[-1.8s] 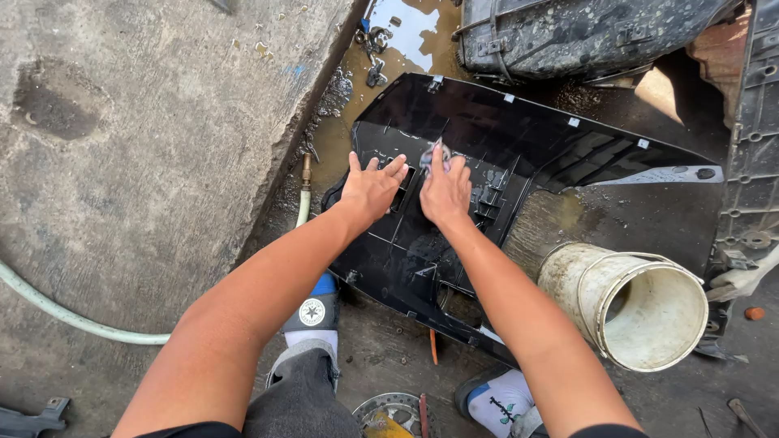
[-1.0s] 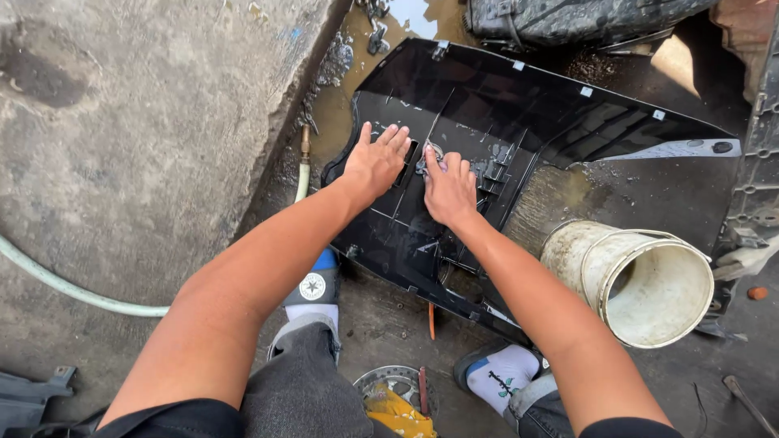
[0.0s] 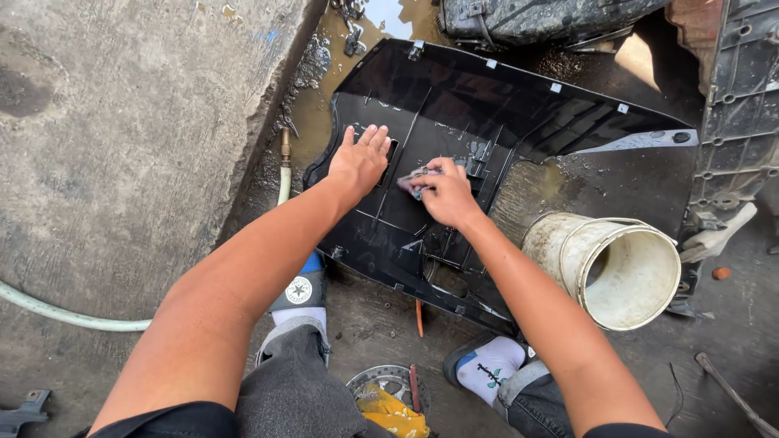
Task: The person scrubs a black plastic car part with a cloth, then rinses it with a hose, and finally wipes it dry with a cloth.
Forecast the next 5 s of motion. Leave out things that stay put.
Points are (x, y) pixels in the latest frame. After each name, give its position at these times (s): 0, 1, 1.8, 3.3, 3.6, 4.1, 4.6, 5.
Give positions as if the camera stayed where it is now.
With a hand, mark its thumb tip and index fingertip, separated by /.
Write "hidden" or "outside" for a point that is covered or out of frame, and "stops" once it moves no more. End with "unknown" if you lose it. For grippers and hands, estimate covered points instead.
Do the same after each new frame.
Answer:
small pink-purple cloth: (416, 183) (409, 218) (416, 162) (456, 159) (455, 154) (487, 132) (502, 153) (656, 255)
right hand: (423, 192)/(411, 185) (396, 240)/(404, 230) (424, 167)/(414, 149) (452, 168)/(447, 164) (456, 165)/(452, 155) (499, 141)/(491, 135) (514, 155)/(505, 159) (647, 257)/(640, 263)

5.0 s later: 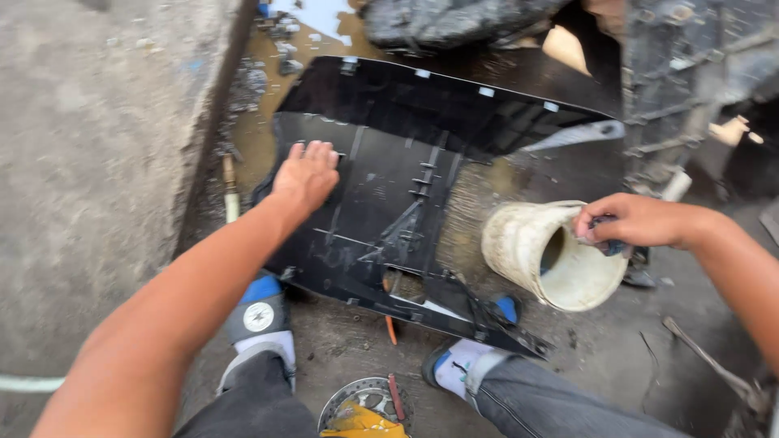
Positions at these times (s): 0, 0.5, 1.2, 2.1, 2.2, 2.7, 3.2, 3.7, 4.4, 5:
small pink-purple cloth: (602, 235) (529, 233) (592, 243) (395, 232) (388, 242) (404, 239) (408, 219) (388, 233) (370, 216) (373, 134)
left hand: (322, 177)/(328, 155) (319, 198)/(331, 148) (321, 201)/(337, 148) (331, 201)/(338, 146) stops
right hand: (594, 238)/(589, 244) (520, 242)/(519, 233) (624, 248)/(582, 244) (393, 230)/(396, 232) (384, 241)/(390, 245) (403, 235)/(410, 235) (410, 225)/(416, 217) (392, 250)/(388, 246) (365, 223)/(365, 222) (376, 142)/(373, 111)

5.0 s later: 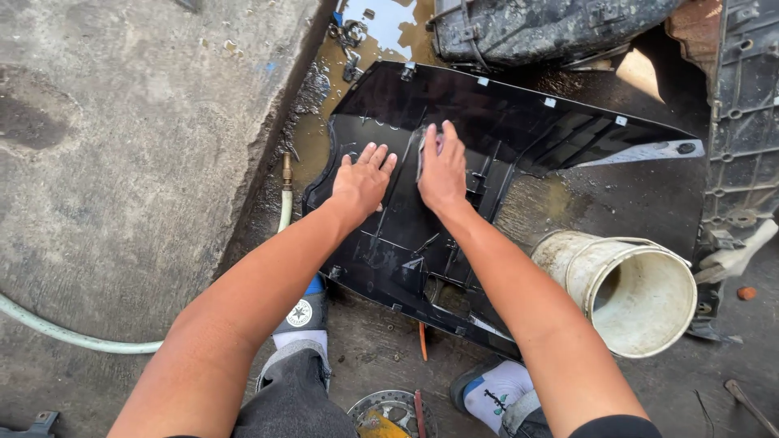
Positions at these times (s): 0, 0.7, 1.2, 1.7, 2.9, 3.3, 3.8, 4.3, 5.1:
small pink-purple cloth: (428, 148) (416, 158) (390, 238) (419, 123) (376, 209) (387, 191) (389, 184) (385, 195) (379, 170)
left hand: (375, 209)/(390, 157) (372, 206)/(388, 151) (374, 205)/(384, 149) (367, 203)/(382, 148) (348, 196)/(385, 146) (350, 196)/(385, 145) (353, 196)/(377, 134) (357, 199)/(369, 136) (360, 195)/(359, 136)
right hand: (430, 156)/(432, 126) (414, 173)/(405, 154) (396, 243)/(385, 239) (421, 146)/(408, 124) (377, 218)/(371, 200) (384, 186)/(381, 175) (383, 183)/(383, 174) (382, 197)/(379, 190) (385, 175)/(377, 163)

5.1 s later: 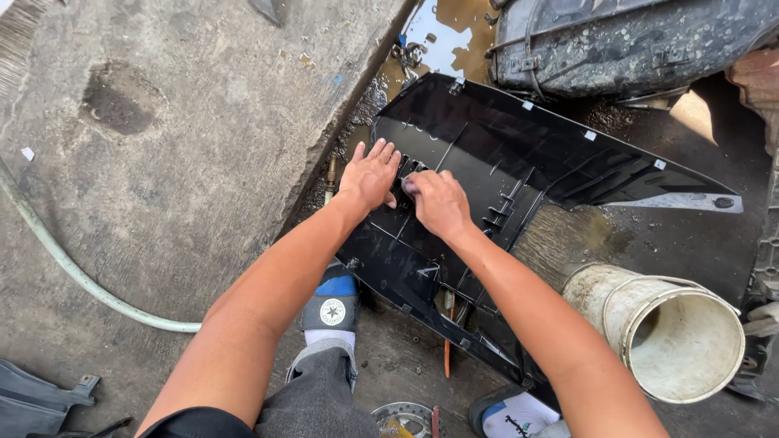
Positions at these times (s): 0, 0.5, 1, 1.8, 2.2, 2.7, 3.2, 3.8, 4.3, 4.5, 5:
small pink-purple cloth: (411, 186) (422, 177) (418, 184) (421, 183) (420, 180) (437, 178) (413, 220) (383, 220) (360, 203) (354, 211) (352, 209)
left hand: (390, 209)/(395, 153) (388, 211)/(407, 156) (390, 210)/(409, 159) (391, 207)/(409, 156) (392, 207)/(408, 157) (381, 203)/(413, 160) (385, 205)/(416, 162) (386, 192)/(417, 159) (334, 205)/(326, 197) (336, 217)/(332, 221) (332, 214)/(331, 220)
right hand: (416, 192)/(410, 180) (420, 184)/(422, 162) (419, 174)/(430, 155) (416, 174)/(427, 169) (421, 167)/(426, 163) (449, 166)/(446, 155) (416, 234)/(407, 211) (384, 234)/(379, 230) (355, 212)/(356, 209) (354, 223)/(352, 217) (355, 217)/(351, 214)

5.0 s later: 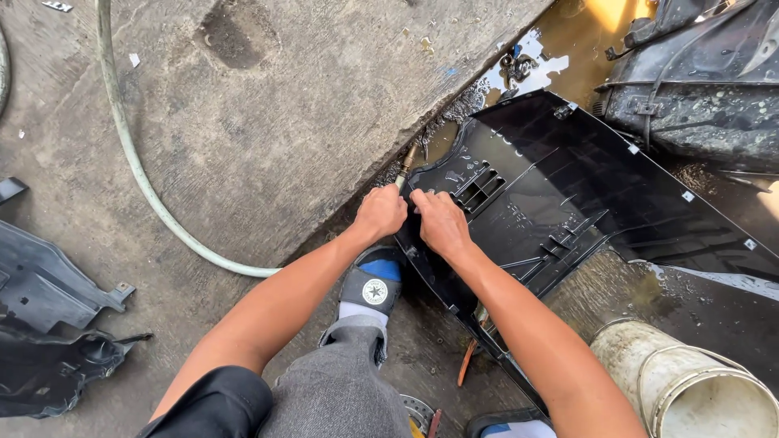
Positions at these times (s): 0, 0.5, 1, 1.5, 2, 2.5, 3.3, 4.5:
small pink-purple cloth: (420, 202) (435, 186) (426, 193) (474, 245) (449, 260) (429, 260) (711, 428) (701, 355)
left hand: (399, 200)/(393, 206) (400, 200)/(396, 203) (402, 197)/(395, 202) (402, 198)/(396, 202) (402, 197)/(397, 201) (398, 197)/(393, 201) (444, 197)/(444, 194) (473, 286)/(503, 244)
right hand: (420, 210)/(417, 206) (443, 196)/(435, 178) (431, 203)/(422, 191) (475, 255)/(469, 240) (449, 268)/(443, 255) (427, 268)/(420, 259) (715, 431)/(713, 395) (686, 358)/(706, 327)

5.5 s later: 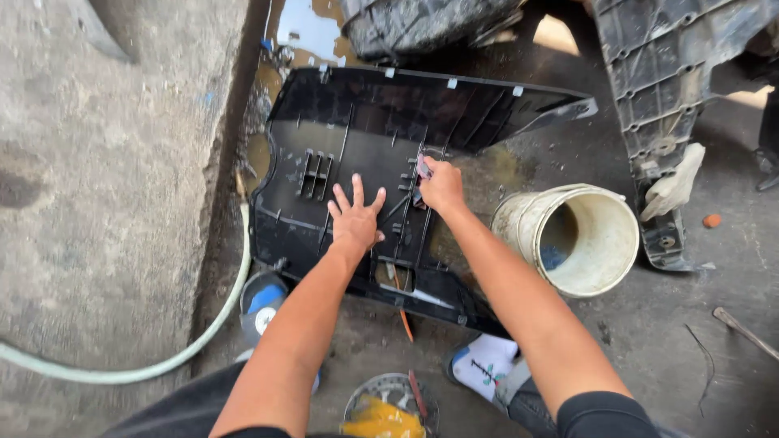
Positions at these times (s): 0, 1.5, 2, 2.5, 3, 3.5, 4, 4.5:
small pink-purple cloth: (425, 169) (415, 222) (422, 176) (461, 163) (438, 247) (446, 240) (460, 260) (450, 261)
right hand: (424, 181)/(424, 160) (407, 226)/(410, 210) (413, 184)/(422, 179) (453, 159)/(465, 144) (422, 251)/(424, 232) (441, 241)/(435, 235) (464, 271)/(454, 270) (459, 274)/(459, 273)

